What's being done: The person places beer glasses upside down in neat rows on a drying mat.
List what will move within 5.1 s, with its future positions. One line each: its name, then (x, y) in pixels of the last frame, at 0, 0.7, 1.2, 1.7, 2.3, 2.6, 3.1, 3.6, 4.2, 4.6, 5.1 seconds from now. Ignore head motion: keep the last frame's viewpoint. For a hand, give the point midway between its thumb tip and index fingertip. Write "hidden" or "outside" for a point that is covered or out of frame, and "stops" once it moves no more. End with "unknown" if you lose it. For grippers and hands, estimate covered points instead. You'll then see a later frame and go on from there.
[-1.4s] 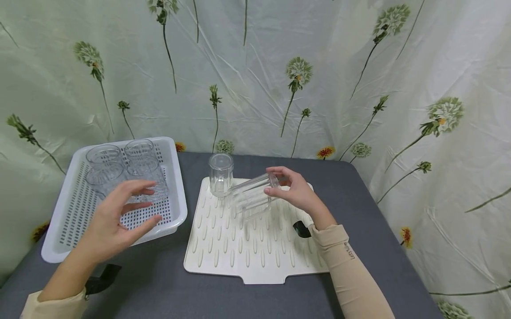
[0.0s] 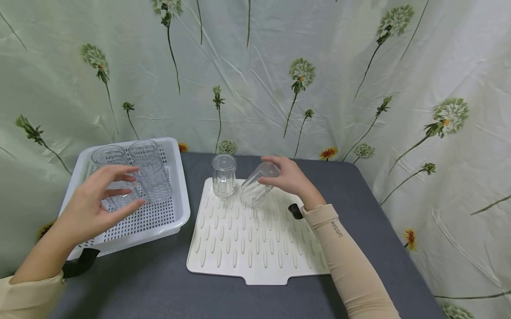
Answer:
left hand: (135, 190) (135, 178) (133, 170) (137, 167) (142, 163) (144, 161) (145, 160) (146, 160) stops
right hand: (257, 170) (248, 169) (246, 168) (243, 167) (243, 166) (242, 166) (244, 166) (247, 166) (260, 167) (267, 173) (275, 178)

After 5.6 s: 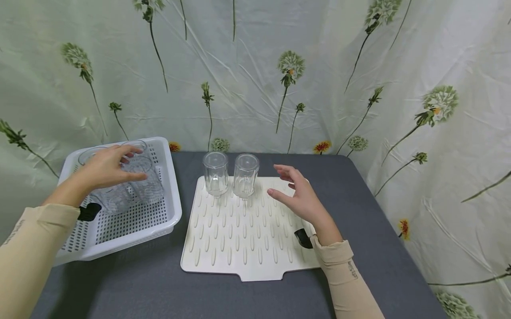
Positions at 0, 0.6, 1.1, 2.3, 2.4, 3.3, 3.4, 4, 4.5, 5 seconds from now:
clear glass beer mug: (145, 181) (145, 181) (146, 180) (147, 181) (148, 181) (145, 177) (145, 178) (140, 176) (137, 174) (134, 174)
left hand: (139, 166) (141, 168) (142, 168) (139, 168) (140, 168) (133, 162) (132, 163) (122, 161) (116, 162) (109, 165)
right hand: (270, 180) (276, 187) (275, 194) (264, 202) (263, 202) (251, 208) (250, 208) (245, 209) (240, 208) (236, 207)

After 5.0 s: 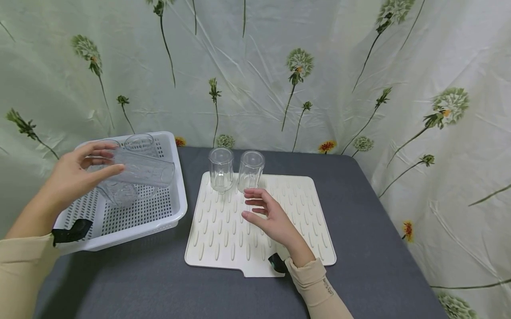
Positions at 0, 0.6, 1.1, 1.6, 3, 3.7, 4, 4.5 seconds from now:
clear glass beer mug: (141, 168) (144, 170) (156, 174) (171, 181) (206, 198) (214, 199) stops
left hand: (117, 158) (114, 162) (124, 165) (139, 173) (175, 192) (182, 194) stops
right hand: (242, 204) (234, 202) (230, 200) (229, 200) (230, 195) (231, 198) stops

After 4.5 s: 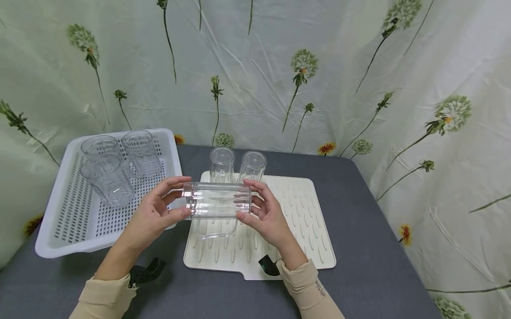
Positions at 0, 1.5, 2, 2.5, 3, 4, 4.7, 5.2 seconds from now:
clear glass beer mug: (218, 200) (242, 191) (250, 189) (257, 187) (263, 186) (275, 187) (284, 185) (287, 183)
left hand: (188, 196) (181, 196) (181, 196) (182, 196) (171, 195) (151, 190) (138, 184) (128, 182)
right hand: (237, 198) (262, 190) (269, 187) (276, 186) (280, 184) (291, 184) (299, 182) (301, 180)

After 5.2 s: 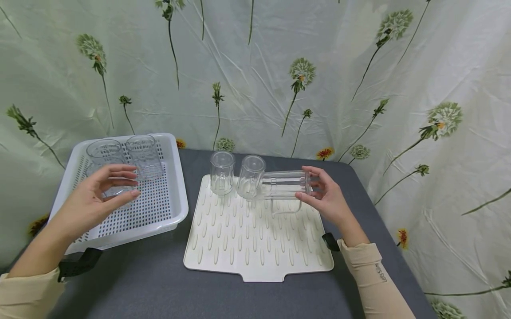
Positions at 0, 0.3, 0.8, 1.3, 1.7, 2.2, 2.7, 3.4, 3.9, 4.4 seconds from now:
left hand: (131, 183) (125, 180) (117, 174) (111, 171) (107, 169) (104, 165) (101, 162) (95, 159) (98, 155) (103, 156)
right hand: (299, 183) (300, 181) (299, 177) (298, 174) (296, 172) (288, 171) (282, 171) (276, 170) stops

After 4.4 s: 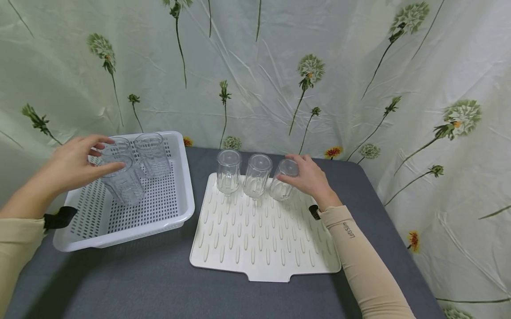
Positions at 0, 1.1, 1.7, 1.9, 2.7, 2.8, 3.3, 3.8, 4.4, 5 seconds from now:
left hand: (112, 154) (118, 163) (117, 166) (117, 166) (117, 168) (116, 168) (115, 168) (113, 169) (106, 169) (105, 168)
right hand: (280, 168) (279, 167) (280, 167) (281, 167) (289, 171) (290, 172) (294, 175) (300, 179) (301, 187) (299, 193)

